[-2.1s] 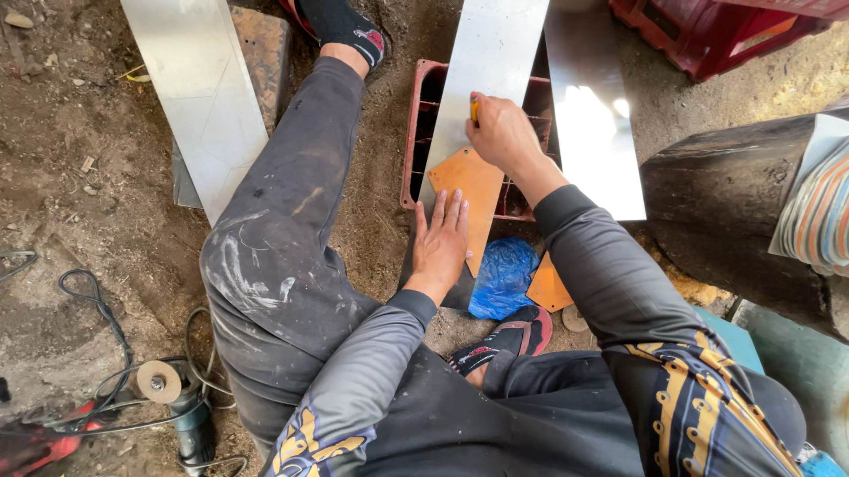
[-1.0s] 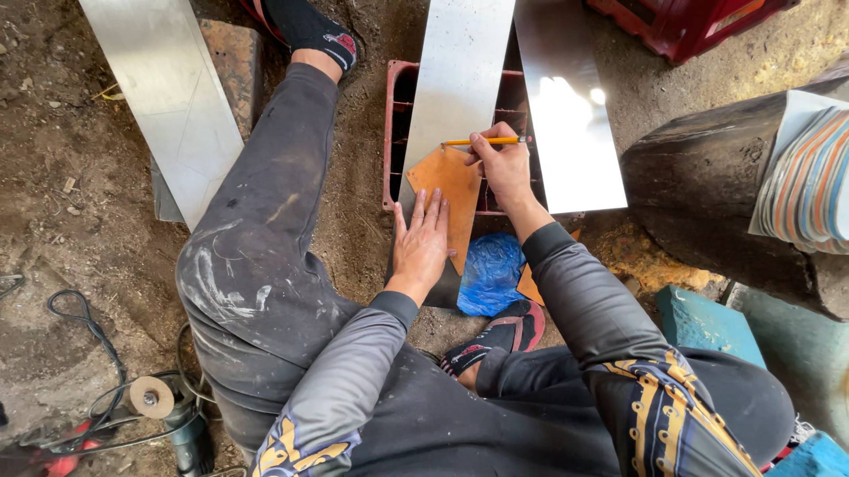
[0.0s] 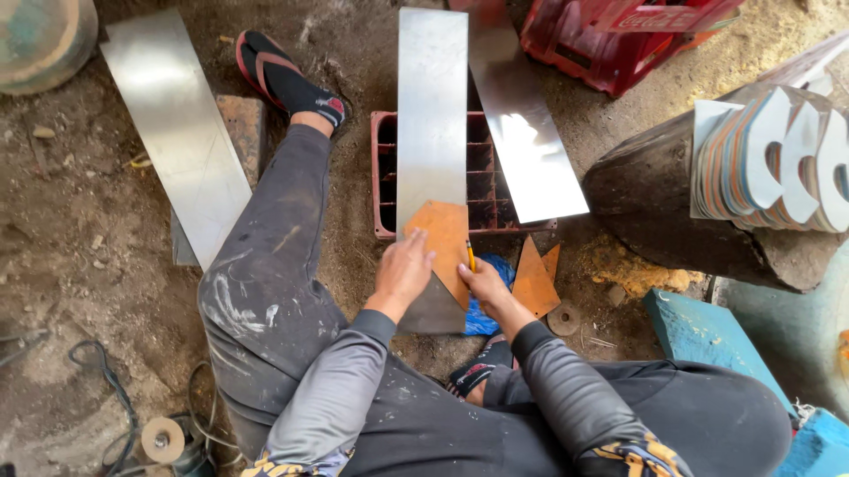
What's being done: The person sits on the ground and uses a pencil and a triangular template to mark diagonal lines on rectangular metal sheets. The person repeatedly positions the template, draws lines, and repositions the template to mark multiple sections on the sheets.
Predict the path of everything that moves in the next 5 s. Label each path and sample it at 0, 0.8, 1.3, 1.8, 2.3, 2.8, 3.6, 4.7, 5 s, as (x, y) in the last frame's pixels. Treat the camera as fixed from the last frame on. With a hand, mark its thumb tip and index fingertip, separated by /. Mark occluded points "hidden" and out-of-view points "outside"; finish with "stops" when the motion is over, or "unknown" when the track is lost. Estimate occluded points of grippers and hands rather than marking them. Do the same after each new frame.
yellow pencil: (471, 257) (580, 316) (703, 320) outside (640, 289) (627, 300) (539, 279) (566, 267) (569, 285)
long rectangular silver metal sheet: (432, 170) (497, 236) (549, 215) (566, 51) (435, 134) (428, 161) (419, 151) stops
orange kite-shaped template: (442, 242) (541, 306) (668, 287) outside (620, 287) (606, 278) (576, 281) stops
orange kite-shaped template: (533, 282) (533, 282) (533, 282) (533, 282) (533, 282) (533, 282) (550, 265) (541, 270) (542, 282)
left hand: (431, 255)/(423, 231) (503, 236)/(512, 200) (542, 208)/(531, 190) (528, 75)/(511, 71) (423, 152)/(413, 162) (410, 161)/(409, 172) (399, 198)/(384, 180) (429, 197)/(418, 155) (453, 223)/(452, 180)
right hand: (459, 267)/(456, 268) (576, 324)/(586, 331) (737, 338)/(723, 316) outside (637, 299)/(642, 301) (613, 297)/(609, 299) (540, 282)/(555, 276) (561, 278)/(568, 287) (571, 296)/(584, 300)

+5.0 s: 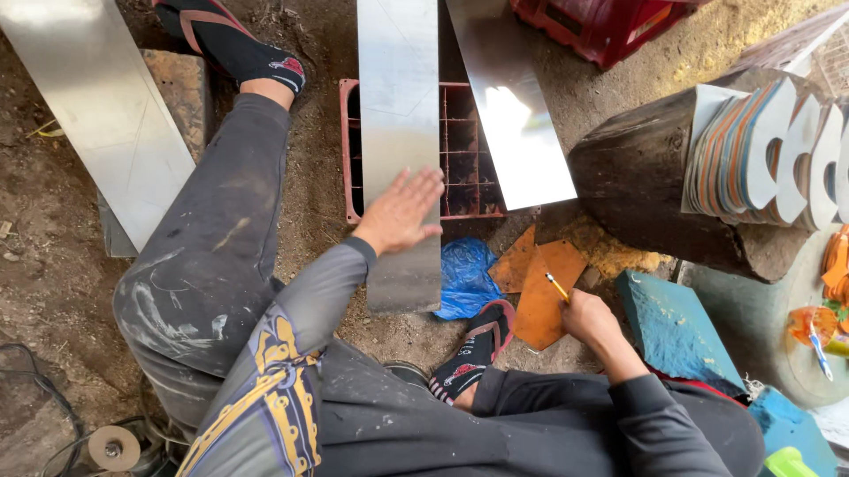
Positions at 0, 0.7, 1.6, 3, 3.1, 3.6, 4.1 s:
yellow pencil: (558, 288) (631, 276) (571, 253) (495, 242) (499, 241) (502, 238) (504, 245)
long rectangular silver metal sheet: (401, 139) (405, 156) stops
orange kite-shaped template: (540, 305) (635, 333) (574, 340) (453, 295) (458, 295) (461, 298) (460, 305)
left hand: (441, 230)/(439, 181) (449, 339)/(448, 297) (338, 361)/(306, 356) (357, 277)/(349, 281) (396, 280)/(366, 263) (345, 280)/(312, 291) (320, 255)/(343, 248)
right hand: (560, 301)/(573, 304) (621, 285)/(633, 293) (556, 253)/(561, 255) (489, 245)/(499, 246) (493, 246)/(503, 248) stops

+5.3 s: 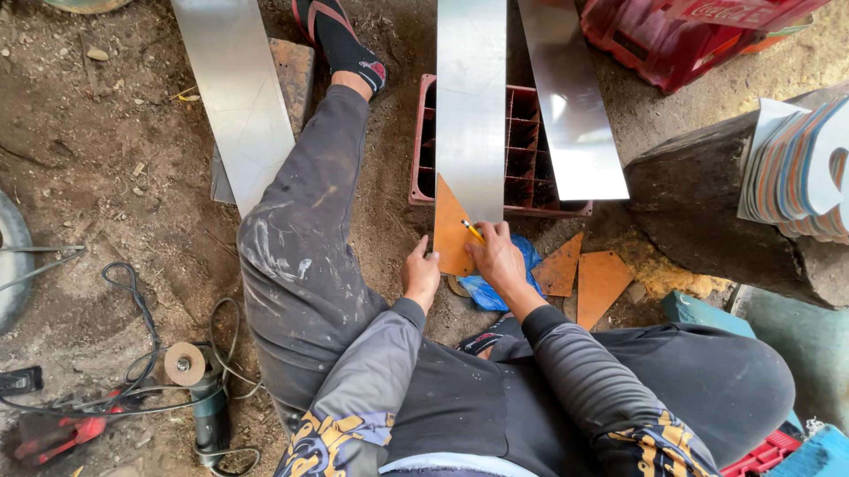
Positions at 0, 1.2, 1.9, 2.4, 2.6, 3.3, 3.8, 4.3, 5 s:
left hand: (437, 250)/(427, 235) (436, 244)/(431, 220) (438, 243)/(431, 219) (438, 243)/(432, 218) (438, 243)/(432, 219) (438, 244)/(433, 220) (438, 243)/(432, 219) (437, 243)/(432, 220) (443, 242)/(421, 215)
right hand: (469, 245)/(479, 226) (467, 232)/(472, 205) stops

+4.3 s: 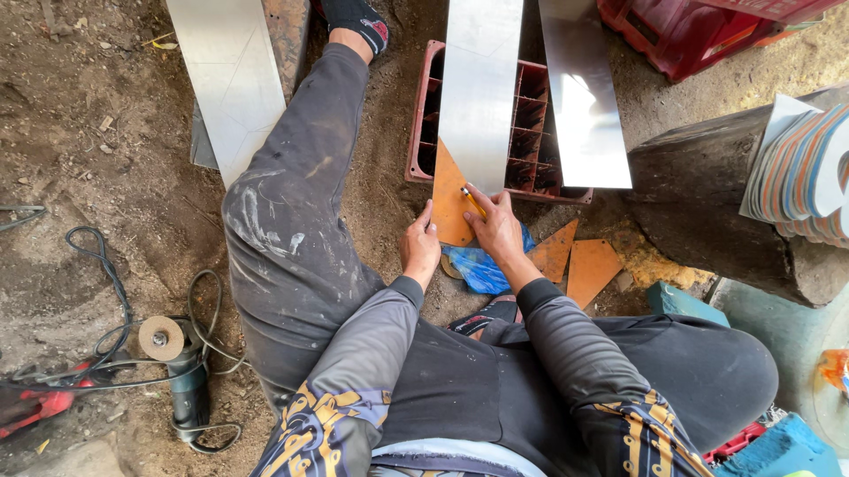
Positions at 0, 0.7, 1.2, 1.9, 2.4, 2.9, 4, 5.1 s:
yellow pencil: (474, 203) (473, 203) (471, 204) (496, 157) (465, 153) (466, 154) (505, 257) (474, 281)
left hand: (434, 225)/(430, 200) (440, 225)/(419, 195) (448, 229)/(442, 160) (440, 211)/(439, 167) (442, 197)/(438, 166) (440, 205)/(438, 168) (443, 233)/(439, 163) (442, 225)/(440, 166)
right hand: (468, 215)/(470, 184) (466, 215)/(470, 184) (465, 217)/(468, 186) (499, 135)/(482, 138) (454, 145)/(456, 146) (454, 145)/(456, 147) (495, 250)/(503, 247) (464, 276)/(470, 271)

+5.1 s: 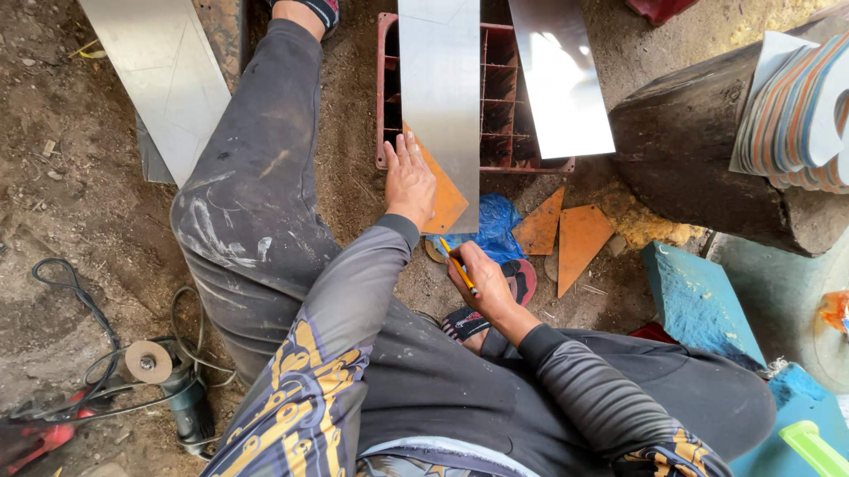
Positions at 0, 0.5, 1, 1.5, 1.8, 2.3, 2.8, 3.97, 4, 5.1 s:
yellow pencil: (459, 268) (456, 264) (410, 276) (485, 212) (459, 230) (501, 248) (483, 194) (464, 193) (464, 194) (451, 217)
orange kite-shaped template: (438, 192) (438, 192) (438, 192) (424, 187) (405, 197) (444, 174) (449, 161) (436, 155) stops
left hand: (422, 210)/(413, 148) (421, 206)/(413, 147) (422, 210)/(410, 145) (424, 196)/(385, 172) (404, 205)/(384, 200) (410, 181)/(417, 172) (411, 183)/(397, 139) (441, 215)/(420, 158) stops
right hand: (448, 264)/(454, 257) (445, 260)/(453, 257) (397, 274)/(400, 258) (468, 218)/(467, 221) (444, 238)/(446, 240) (505, 188)/(472, 219) (466, 197)/(464, 198) (452, 195)/(458, 197) (451, 195)/(457, 198) (446, 218)/(453, 225)

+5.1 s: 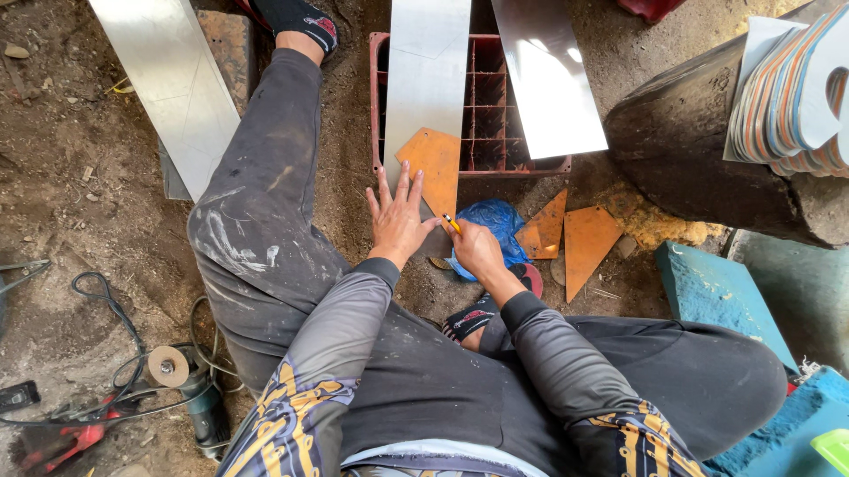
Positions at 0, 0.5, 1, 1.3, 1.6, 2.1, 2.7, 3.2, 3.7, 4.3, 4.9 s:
right hand: (449, 226)/(457, 233) (450, 228)/(456, 235) (452, 228)/(454, 238) (452, 227)/(455, 239) (452, 228)/(455, 239) (452, 226)/(453, 234) (453, 226)/(461, 190) stops

